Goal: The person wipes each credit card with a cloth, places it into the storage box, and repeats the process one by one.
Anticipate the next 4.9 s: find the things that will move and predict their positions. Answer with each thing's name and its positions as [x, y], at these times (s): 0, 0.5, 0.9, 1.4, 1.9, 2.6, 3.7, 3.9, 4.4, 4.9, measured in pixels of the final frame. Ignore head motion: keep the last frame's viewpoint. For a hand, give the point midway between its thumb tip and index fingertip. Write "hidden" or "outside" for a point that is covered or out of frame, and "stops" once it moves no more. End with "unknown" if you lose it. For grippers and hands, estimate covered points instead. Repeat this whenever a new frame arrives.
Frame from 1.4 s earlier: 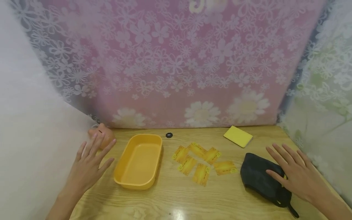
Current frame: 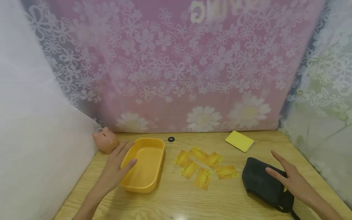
yellow credit card: [203, 178] [203, 178] [203, 178] [203, 178] [204, 177] [207, 177] [207, 175] [208, 175] [207, 173] [204, 168]
left hand: [140, 150] [168, 154] [192, 168] [206, 179] [208, 180] [205, 180] [204, 178] [204, 178] [202, 173] [203, 163]
right hand: [272, 158] [262, 163] [259, 167] [259, 169] [259, 170] [259, 170] [254, 167] stops

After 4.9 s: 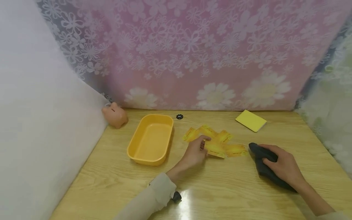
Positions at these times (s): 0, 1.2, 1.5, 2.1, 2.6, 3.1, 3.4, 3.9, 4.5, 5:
black cloth: [272, 166] [243, 166] [232, 166] [231, 165] [241, 165] [238, 164] [227, 165] [225, 165] [242, 162] [242, 161]
yellow credit card: [215, 149] [219, 143] [218, 143] [216, 144] [217, 144] [216, 144] [213, 144] [215, 143] stops
left hand: [213, 144] [218, 142] [220, 142] [216, 143] [213, 143] [213, 143] [215, 142] [217, 142] [215, 141] [212, 141]
right hand: [264, 151] [237, 149] [225, 150] [227, 148] [239, 146] [236, 146] [224, 148] [221, 150] [240, 146] [239, 144]

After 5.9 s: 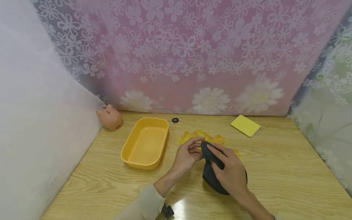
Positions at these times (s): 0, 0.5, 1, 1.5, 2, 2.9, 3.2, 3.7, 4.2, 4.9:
black cloth: [217, 169] [230, 169] [239, 170] [236, 169] [235, 169] [235, 169] [231, 169] [219, 171] [218, 171] [232, 168]
yellow credit card: [210, 147] [210, 148] [208, 149] [205, 146] [204, 148] [205, 142] [206, 142] [209, 144] [209, 146] [207, 146]
left hand: [209, 146] [207, 146] [204, 146] [201, 144] [201, 147] [201, 144] [202, 143] [207, 146] [207, 148] [203, 148]
right hand: [213, 153] [228, 152] [236, 152] [234, 151] [233, 150] [233, 150] [229, 151] [214, 154] [214, 154] [230, 149]

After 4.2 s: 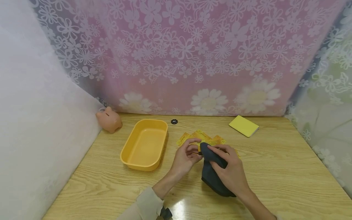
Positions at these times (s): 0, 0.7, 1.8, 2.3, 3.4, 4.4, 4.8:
black cloth: [217, 170] [230, 167] [217, 169] [231, 168] [213, 171] [238, 170] [252, 166]
yellow credit card: [208, 146] [206, 147] [209, 147] [208, 147] [207, 147] [195, 144] [170, 131]
left hand: [205, 148] [201, 148] [206, 147] [203, 147] [204, 147] [190, 144] [166, 132]
right hand: [213, 154] [229, 149] [214, 153] [230, 151] [209, 156] [236, 151] [251, 146]

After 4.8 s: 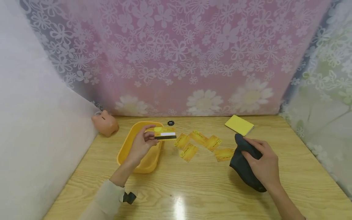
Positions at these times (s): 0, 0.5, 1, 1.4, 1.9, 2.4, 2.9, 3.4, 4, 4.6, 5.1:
black cloth: [247, 164] [253, 162] [255, 160] [254, 161] [253, 161] [249, 160] [243, 157] [243, 157] [242, 158] [242, 159] [233, 163]
yellow credit card: [165, 133] [151, 131] [151, 136] [152, 137] stops
left hand: [161, 134] [148, 131] [148, 135] [149, 135] [149, 136] [172, 134] [189, 148] [189, 153] [188, 156] [190, 155] [191, 149]
right hand: [246, 145] [253, 143] [254, 141] [252, 141] [252, 142] [247, 141] [243, 138] [242, 138] [242, 140] [241, 141] [232, 145]

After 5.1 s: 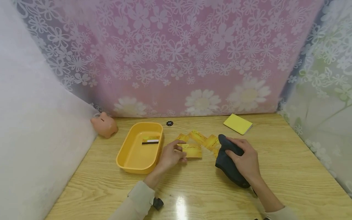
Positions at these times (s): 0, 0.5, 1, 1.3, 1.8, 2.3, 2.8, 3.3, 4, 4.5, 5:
black cloth: [232, 161] [219, 163] [204, 167] [208, 166] [222, 159] [212, 160] [201, 165] [210, 164] [223, 162] [204, 168] [205, 169]
yellow credit card: [191, 151] [196, 144] stops
left hand: [190, 148] [193, 143] [196, 145] [196, 145] [193, 144] [192, 143] [194, 143] [194, 145] [191, 144] [193, 146] [195, 147]
right hand: [230, 143] [215, 146] [199, 151] [204, 150] [220, 143] [209, 145] [196, 150] [206, 149] [220, 146] [199, 153] [198, 154]

